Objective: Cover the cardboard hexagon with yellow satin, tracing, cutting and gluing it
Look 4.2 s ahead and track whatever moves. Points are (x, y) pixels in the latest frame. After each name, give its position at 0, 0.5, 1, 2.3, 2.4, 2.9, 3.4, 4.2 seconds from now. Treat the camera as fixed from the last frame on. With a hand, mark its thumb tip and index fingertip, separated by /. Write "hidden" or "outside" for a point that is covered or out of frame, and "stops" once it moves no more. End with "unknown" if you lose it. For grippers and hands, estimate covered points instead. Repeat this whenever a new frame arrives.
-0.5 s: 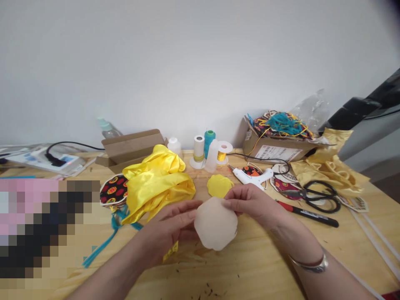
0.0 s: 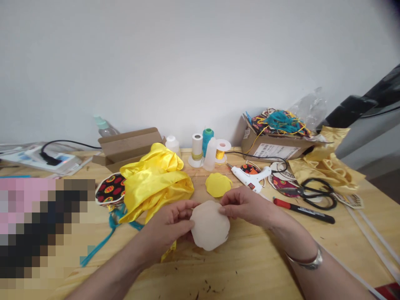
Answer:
cardboard cutout covered with yellow satin on one side: (210, 225) (209, 213) (204, 197) (207, 217) (206, 220) (207, 220) (208, 214) (208, 214)
left hand: (201, 222)/(206, 206) (198, 213)/(201, 208) (182, 210)/(191, 208) (196, 204)/(197, 201) (199, 206)/(198, 206) (195, 207)/(197, 207) stops
right hand: (217, 211)/(222, 217) (218, 205)/(220, 209) (225, 197)/(217, 191) (217, 201)/(226, 212) (216, 203)/(227, 214) (218, 203)/(229, 215) (222, 189)/(227, 208) (219, 207)/(228, 214)

